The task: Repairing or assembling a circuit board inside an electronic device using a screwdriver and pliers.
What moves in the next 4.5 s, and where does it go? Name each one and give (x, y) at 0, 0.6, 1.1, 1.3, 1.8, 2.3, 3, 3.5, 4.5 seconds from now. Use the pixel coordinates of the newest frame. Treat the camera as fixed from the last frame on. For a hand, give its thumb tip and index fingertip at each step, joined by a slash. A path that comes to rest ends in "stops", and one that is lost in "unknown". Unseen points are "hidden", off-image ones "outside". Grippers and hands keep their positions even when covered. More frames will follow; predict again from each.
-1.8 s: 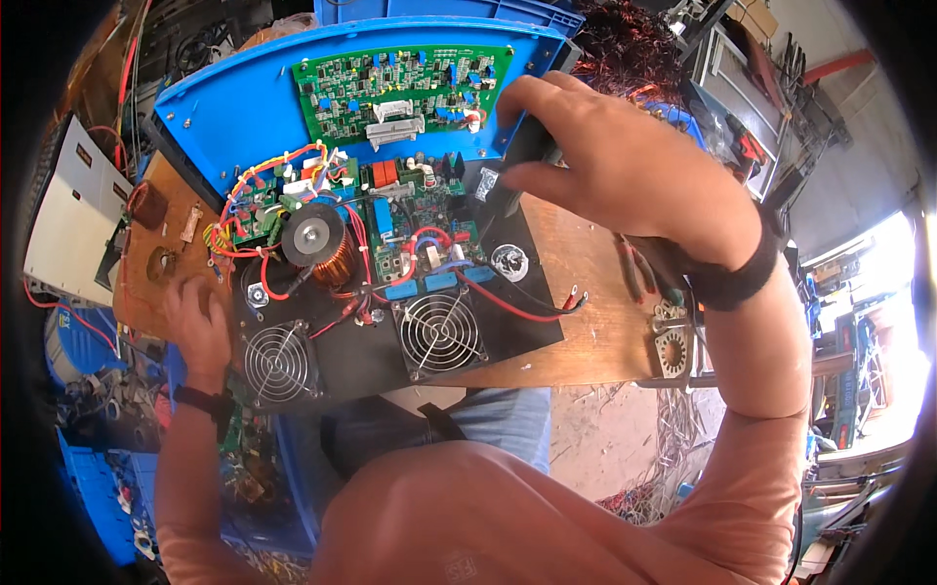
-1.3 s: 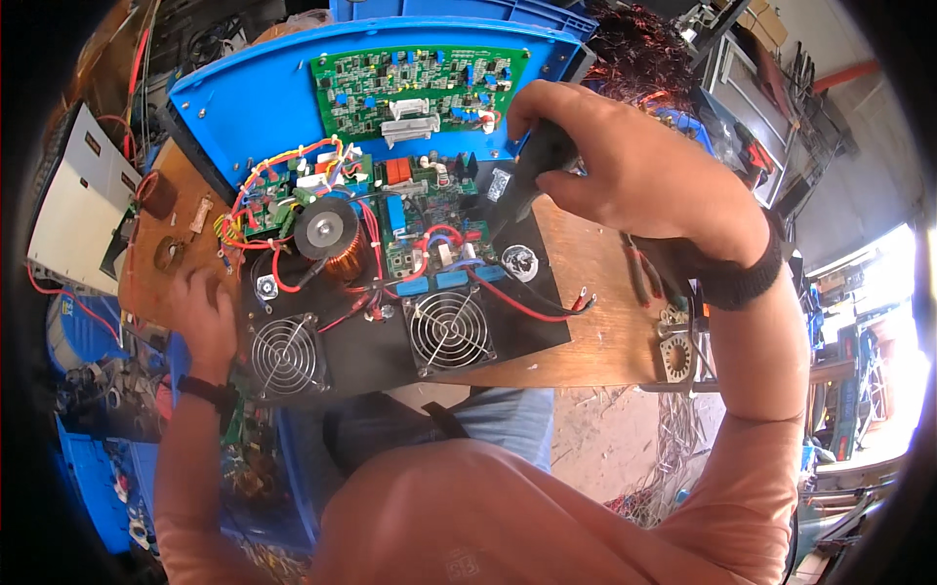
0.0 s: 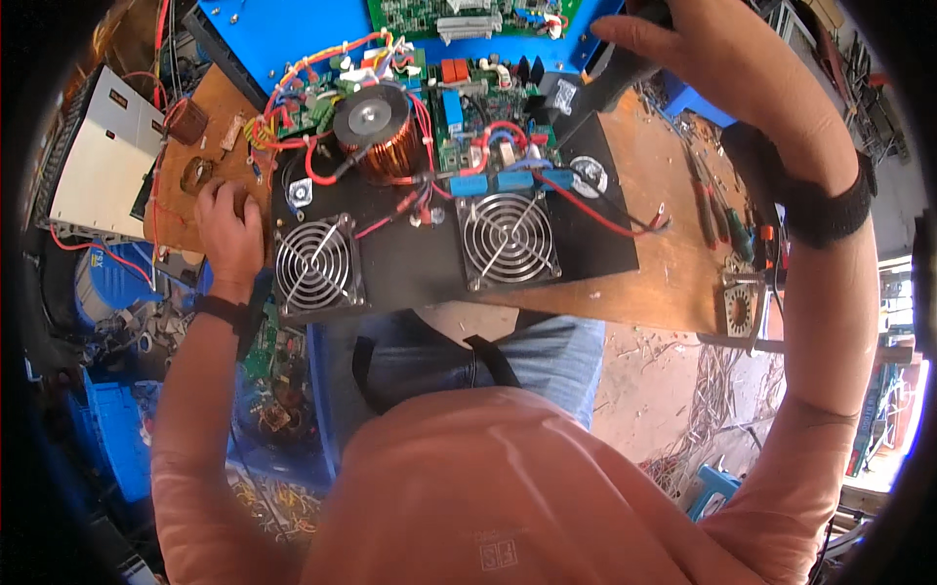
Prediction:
dark green-handled screwdriver: (597, 94) (579, 92) (590, 70) (598, 72) (599, 72) (625, 46) (572, 86) (547, 75) (572, 75)
right hand: (616, 24)/(660, 20) (570, 65)/outside (593, 34)/(606, 5) (614, 48)/(626, 17) (614, 60)/(615, 15) (662, 30)/outside (596, 85)/(611, 55) (557, 77)/(576, 38) (583, 89)/(603, 60)

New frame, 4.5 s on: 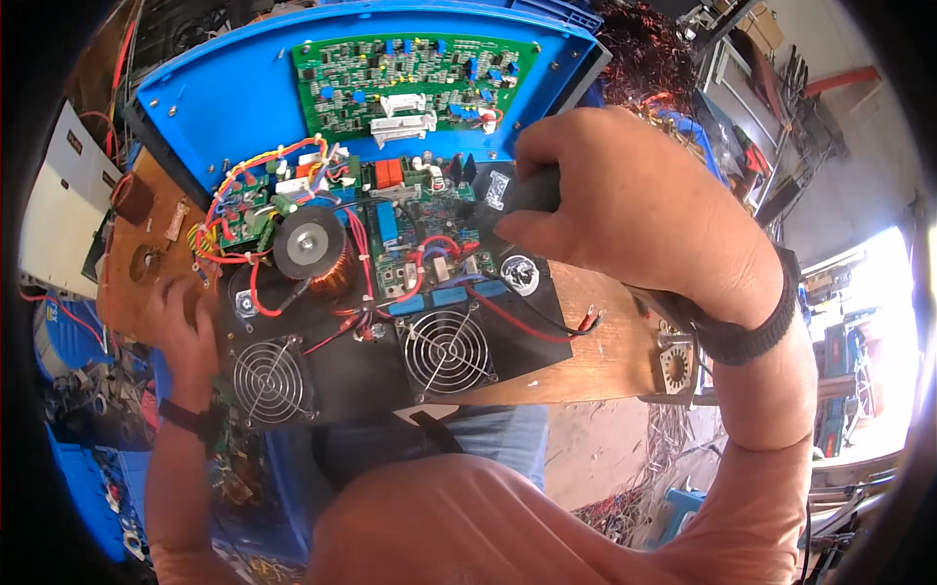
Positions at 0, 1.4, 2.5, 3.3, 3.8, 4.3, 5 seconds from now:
dark green-handled screwdriver: (515, 206) (495, 216) (497, 206) (500, 207) (495, 191) (495, 196) (495, 199)
left hand: (195, 306)/(183, 281) (194, 309)/(183, 287) (194, 295)/(181, 281) (189, 287)/(174, 270) stops
right hand: (526, 224)/(547, 185) (502, 222)/(507, 175) (503, 165)/(508, 114) (511, 166)/(529, 119) (497, 170)/(498, 114) (526, 160)/(511, 113) (505, 187)/(495, 113)

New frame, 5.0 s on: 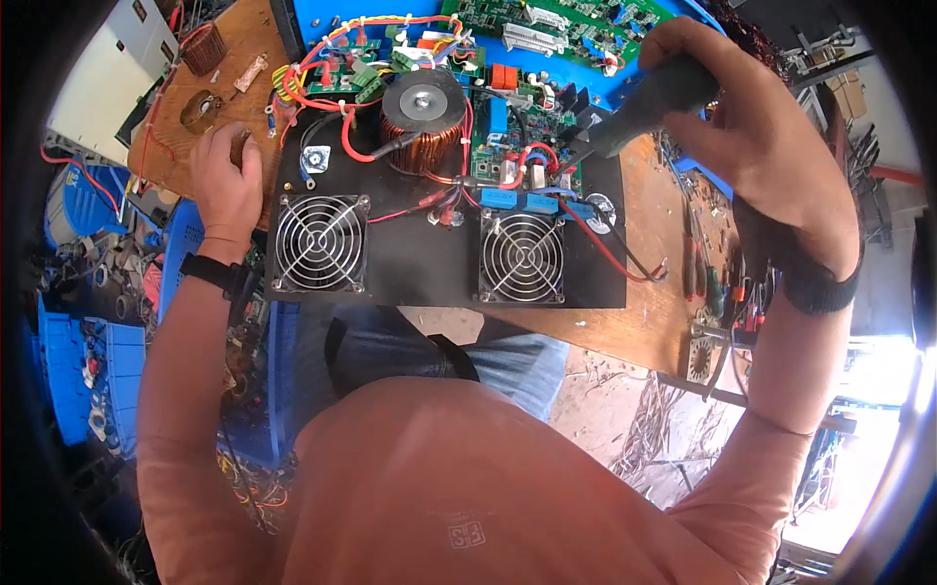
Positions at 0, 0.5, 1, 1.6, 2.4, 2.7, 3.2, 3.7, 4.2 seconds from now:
dark green-handled screwdriver: (632, 117) (630, 121) (622, 119) (626, 119) (639, 122) (636, 117) (620, 120) (646, 116) (650, 132)
right hand: (649, 109)/(650, 49) (664, 91)/(667, 53) (659, 96)/(666, 63) (663, 93)/(668, 63) (660, 107)/(658, 53) (656, 97)/(658, 51) (660, 113)/(662, 56) (678, 110)/(668, 59) (675, 128)/(662, 77)

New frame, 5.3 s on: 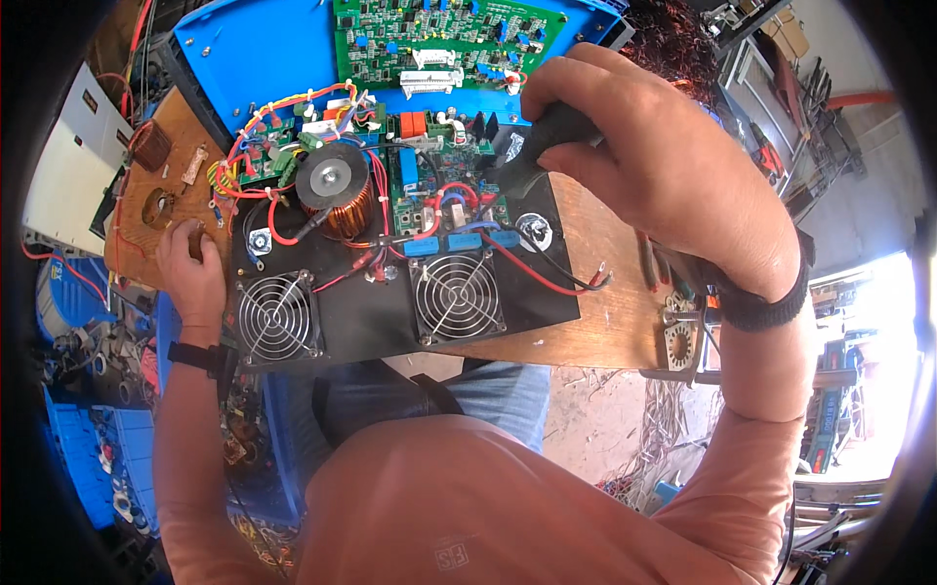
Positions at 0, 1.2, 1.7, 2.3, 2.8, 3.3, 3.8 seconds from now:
dark green-handled screwdriver: (536, 154) (535, 167) (537, 173) (544, 148) (530, 166) (515, 180) (544, 143)
right hand: (564, 157)/(541, 104) (567, 163)/(561, 111) (542, 150)/(590, 118) (531, 165)/(557, 115) (546, 144)/(552, 102) (547, 150)/(524, 121) (570, 151)/(567, 143)

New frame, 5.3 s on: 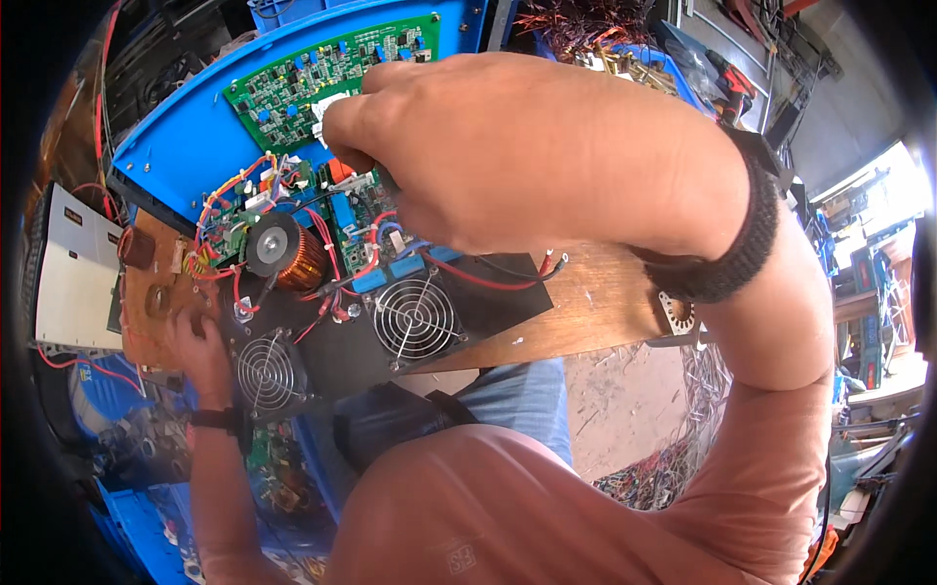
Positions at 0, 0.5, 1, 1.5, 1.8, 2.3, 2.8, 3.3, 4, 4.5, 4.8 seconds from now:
dark green-handled screwdriver: (387, 181) (423, 194) (399, 159) (402, 160) (411, 164) (414, 193) (419, 175) (415, 193) (411, 189) (405, 157) (415, 183)
right hand: (406, 192)/(414, 137) (454, 153)/(425, 117) (410, 161)/(386, 123) (416, 151)/(393, 115) (416, 141)/(406, 119) (413, 149)/(408, 123) (438, 173)/(411, 129) (414, 162)/(414, 112) (417, 154)/(400, 114) (404, 144)/(402, 120) (421, 146)/(401, 116)

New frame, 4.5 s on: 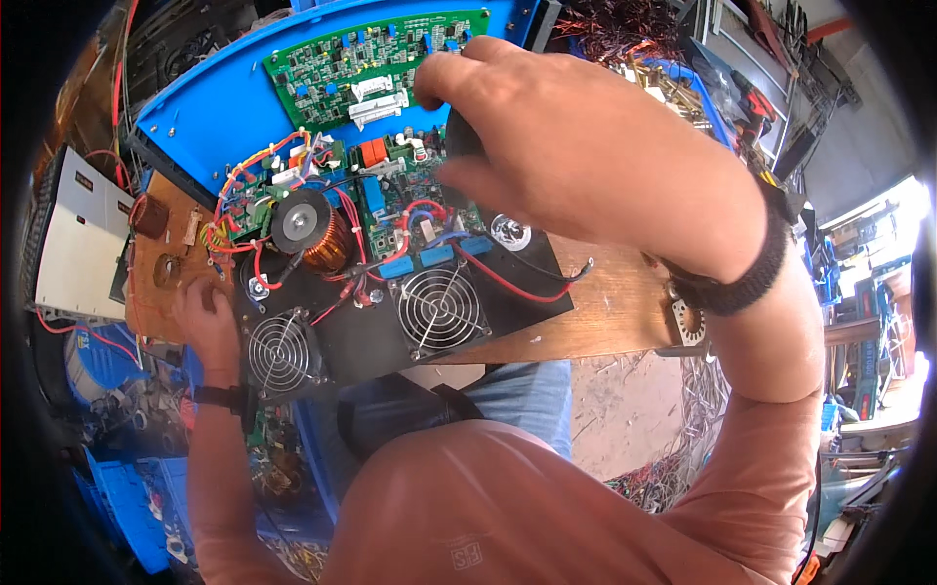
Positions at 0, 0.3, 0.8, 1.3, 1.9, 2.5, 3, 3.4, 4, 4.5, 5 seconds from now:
dark green-handled screwdriver: (463, 146) (470, 172) (483, 158) (474, 159) (455, 175) hidden hidden hidden hidden hidden hidden
right hand: (465, 133)/(462, 109) (481, 136)/(462, 105) (498, 130)/(492, 100) (481, 141)/(475, 117) (484, 183)/(462, 148) (435, 154)/(457, 131) (415, 175)/(426, 147) (424, 155)/(417, 146) (423, 144)/(416, 133) (417, 138)/(394, 119) (435, 126)/(411, 112)

